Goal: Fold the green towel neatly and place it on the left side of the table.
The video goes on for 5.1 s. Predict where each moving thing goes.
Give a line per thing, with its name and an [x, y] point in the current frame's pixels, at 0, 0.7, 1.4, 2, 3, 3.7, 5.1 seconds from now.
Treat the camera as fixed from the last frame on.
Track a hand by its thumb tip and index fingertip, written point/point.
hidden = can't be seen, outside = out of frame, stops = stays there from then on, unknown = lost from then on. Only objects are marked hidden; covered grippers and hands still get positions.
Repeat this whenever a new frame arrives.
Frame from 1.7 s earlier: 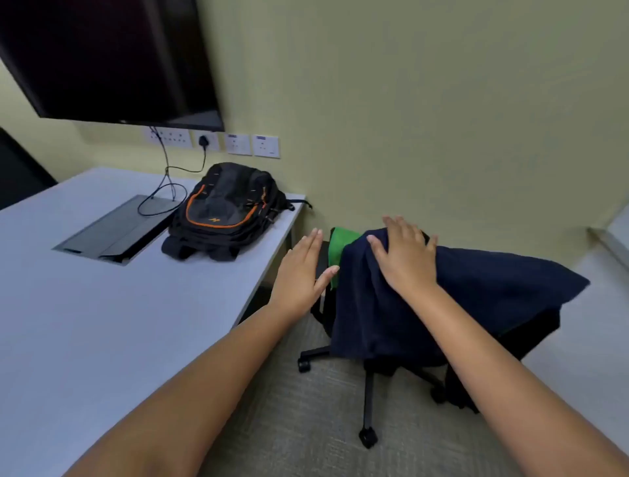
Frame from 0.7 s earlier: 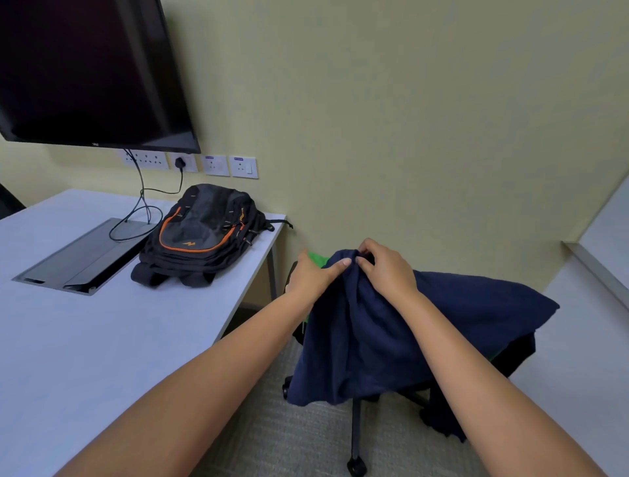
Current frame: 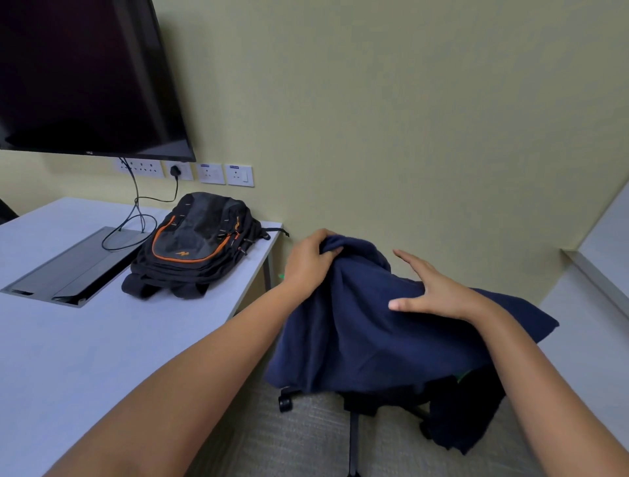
green towel: [311, 277] [312, 281] [90, 322] outside outside outside outside
dark blue hooded sportswear: [388, 329] [382, 253] [164, 268] outside outside [37, 356] outside
left hand: [337, 244]/[340, 238] [319, 166]/[322, 160] unknown
right hand: [390, 309]/[395, 251] [469, 220]/[464, 211] unknown

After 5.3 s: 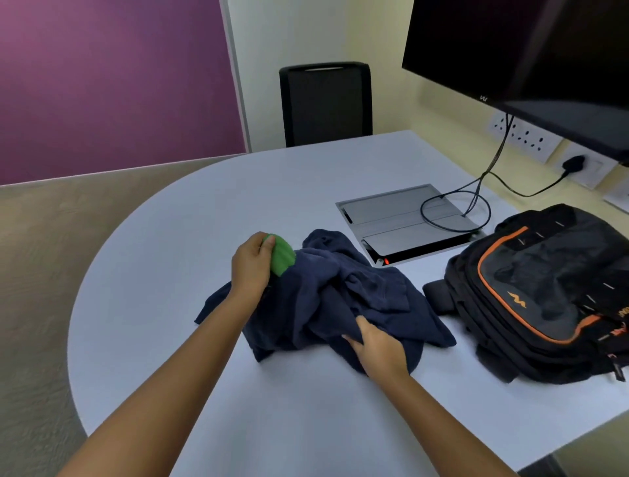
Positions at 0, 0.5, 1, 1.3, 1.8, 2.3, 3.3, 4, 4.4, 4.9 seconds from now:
green towel: [282, 256] [333, 268] [303, 245] [325, 168] [335, 309] [335, 312] [323, 290] [334, 333] [334, 339] [331, 328]
dark blue hooded sportswear: [334, 300] [328, 256] stops
left hand: [266, 237]/[274, 246] [343, 252]/[346, 257] [328, 268]/[277, 241] [318, 295]/[306, 293] [263, 316]/[272, 307] [310, 292]/[303, 279] [299, 245]/[303, 249] [250, 312]/[260, 308] [264, 295]/[268, 305] [255, 318]/[261, 315]
right hand: [343, 330]/[356, 327] [345, 291]/[346, 247] [328, 217]/[316, 220] [396, 95]/[390, 107] [394, 313]/[401, 299] [369, 295]/[372, 285] [372, 259]/[378, 249] [427, 314]/[426, 307] [402, 300]/[409, 313] [411, 327]/[420, 335]

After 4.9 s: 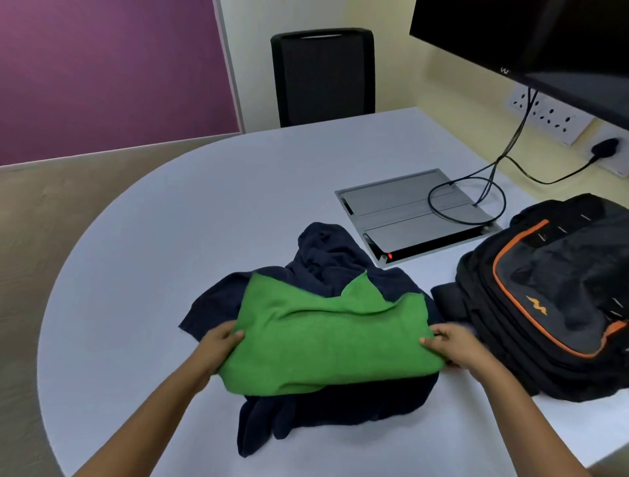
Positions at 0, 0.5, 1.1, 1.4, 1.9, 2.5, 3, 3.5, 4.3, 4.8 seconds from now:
green towel: [329, 339] [333, 334] [339, 333] [333, 361] [326, 361] [316, 331] [345, 256] [365, 220] [333, 302] [386, 281]
left hand: [244, 331]/[251, 326] [259, 292]/[260, 303] [298, 319]/[288, 317] [322, 333]/[324, 326] [313, 306]/[322, 302] [311, 259]/[323, 263] [242, 188]/[246, 181] [245, 131]/[253, 123] [340, 197]/[345, 193] [325, 297]/[324, 283]
right hand: [419, 336]/[428, 345] [411, 303]/[416, 312] [395, 273]/[406, 281] [324, 304]/[335, 306] [315, 308]/[322, 314] [361, 292]/[360, 267] [421, 188]/[441, 197] [475, 141]/[480, 143] [348, 186]/[336, 170] [454, 135]/[440, 133]

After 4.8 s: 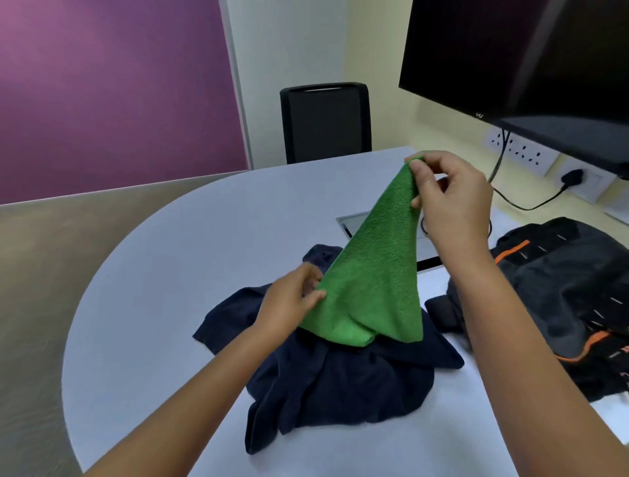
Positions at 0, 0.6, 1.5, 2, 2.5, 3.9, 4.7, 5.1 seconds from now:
green towel: [375, 275] [391, 272] [335, 315] [332, 322] [336, 326] [315, 286] [308, 288] [307, 284]
left hand: [327, 297]/[325, 284] [334, 315]/[329, 313] [265, 370]/[265, 359] [248, 361]/[248, 349] [250, 392]/[252, 379] [297, 326]/[300, 323] [295, 261]/[290, 259] [248, 236]/[256, 227]
right hand: [416, 160]/[407, 159] [461, 132]/[449, 132] [450, 293]/[437, 300] [412, 370]/[413, 356] [435, 380]/[430, 373] [309, 322]/[317, 293] [310, 314]/[315, 267] [382, 263]/[377, 259]

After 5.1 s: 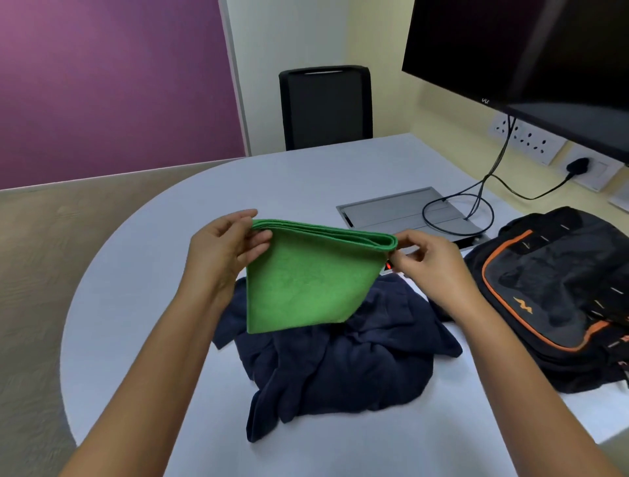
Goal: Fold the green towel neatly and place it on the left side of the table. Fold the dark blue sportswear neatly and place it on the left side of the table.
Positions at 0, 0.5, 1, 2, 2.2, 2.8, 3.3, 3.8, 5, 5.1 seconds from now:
green towel: [310, 273] [325, 270] [327, 324] [325, 325] [327, 320] [330, 317] [278, 316] [191, 311] [124, 284] [124, 284]
left hand: [248, 223]/[256, 215] [264, 314]/[277, 308] [284, 303]/[282, 314] [284, 296]/[278, 307] [286, 305]/[284, 311] [288, 318]/[302, 330] [259, 314]/[265, 317] [161, 311]/[165, 300] [138, 309]/[148, 292] [155, 313]/[167, 292]
right hand: [387, 253]/[381, 249] [388, 305]/[382, 299] [378, 330]/[373, 328] [367, 313]/[375, 321] [367, 307]/[364, 315] [334, 326]/[336, 301] [278, 313]/[275, 298] [167, 316]/[179, 307] [179, 309]/[179, 300] [185, 307]/[186, 296]

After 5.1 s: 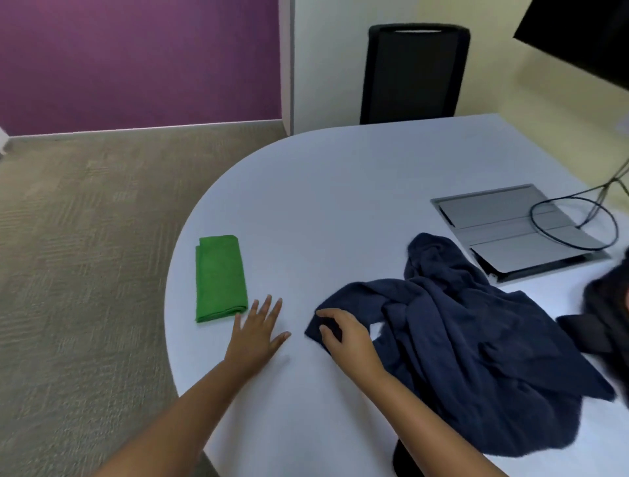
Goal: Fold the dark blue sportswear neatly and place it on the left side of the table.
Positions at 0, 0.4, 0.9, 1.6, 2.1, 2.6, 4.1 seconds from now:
dark blue hooded sportswear: [467, 344] [467, 344] [457, 357] [467, 376] [462, 373] [447, 373] outside
left hand: [292, 330]/[279, 295] [420, 347]/[394, 305] [425, 346]/[424, 332] [321, 398]/[316, 395] [415, 309]/[402, 296] [408, 311]/[395, 312] outside
right hand: [325, 326]/[320, 311] [457, 388]/[470, 363] [521, 387]/[520, 366] outside [608, 306]/[625, 285] [510, 314]/[517, 312] outside

